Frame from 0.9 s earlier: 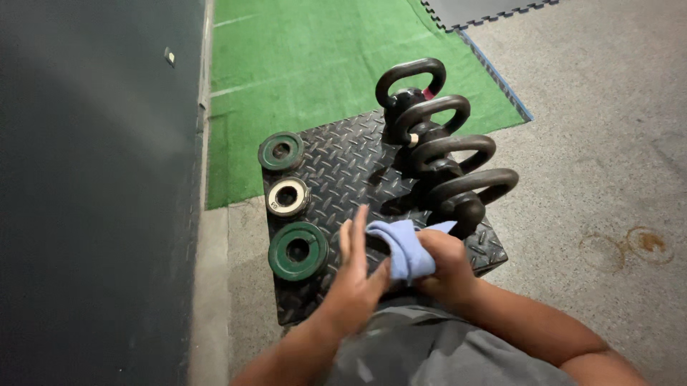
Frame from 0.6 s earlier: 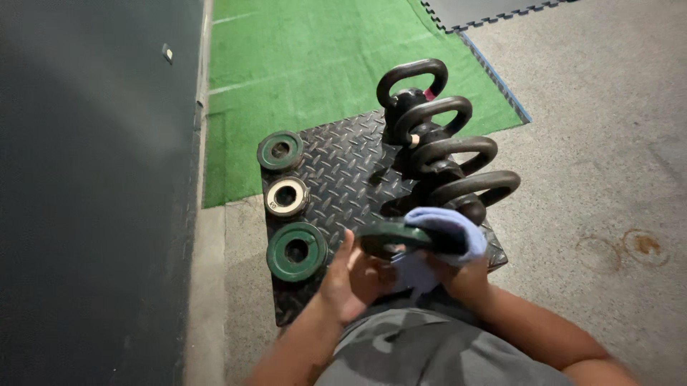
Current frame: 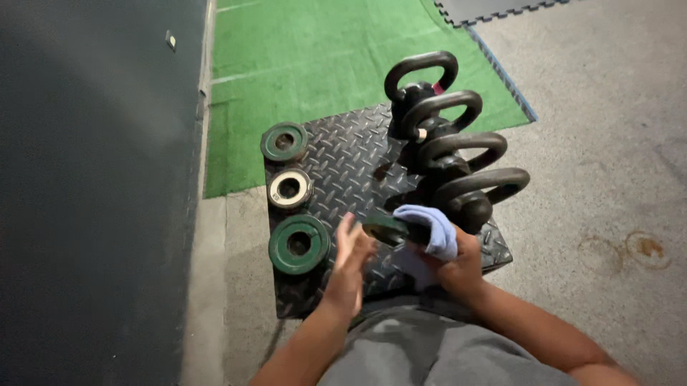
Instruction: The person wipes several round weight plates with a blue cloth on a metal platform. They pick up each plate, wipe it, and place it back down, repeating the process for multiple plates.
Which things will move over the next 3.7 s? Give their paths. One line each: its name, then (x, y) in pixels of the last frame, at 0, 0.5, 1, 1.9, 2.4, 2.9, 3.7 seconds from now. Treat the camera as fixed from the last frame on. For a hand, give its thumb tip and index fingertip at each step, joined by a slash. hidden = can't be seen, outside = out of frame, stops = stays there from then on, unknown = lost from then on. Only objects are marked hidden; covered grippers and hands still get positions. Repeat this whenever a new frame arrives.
blue cloth: (432, 234) (386, 251) (371, 266) (394, 240) (359, 261) (373, 252) (423, 260)
dark green weight plate: (395, 232) (371, 265) (344, 266) (362, 238) (363, 262) (365, 287) (300, 240)
left hand: (363, 239)/(359, 221) (381, 271)/(380, 235) (333, 228)/(377, 219) (326, 236)/(360, 218) (340, 230)/(380, 230) (352, 247)/(394, 238) (329, 253)/(287, 216)
right hand: (417, 254)/(424, 225) (391, 283)/(360, 226) (375, 299)/(358, 242) (389, 258)/(383, 227) (367, 294)/(349, 243) (370, 270)/(364, 220) (424, 255)/(419, 249)

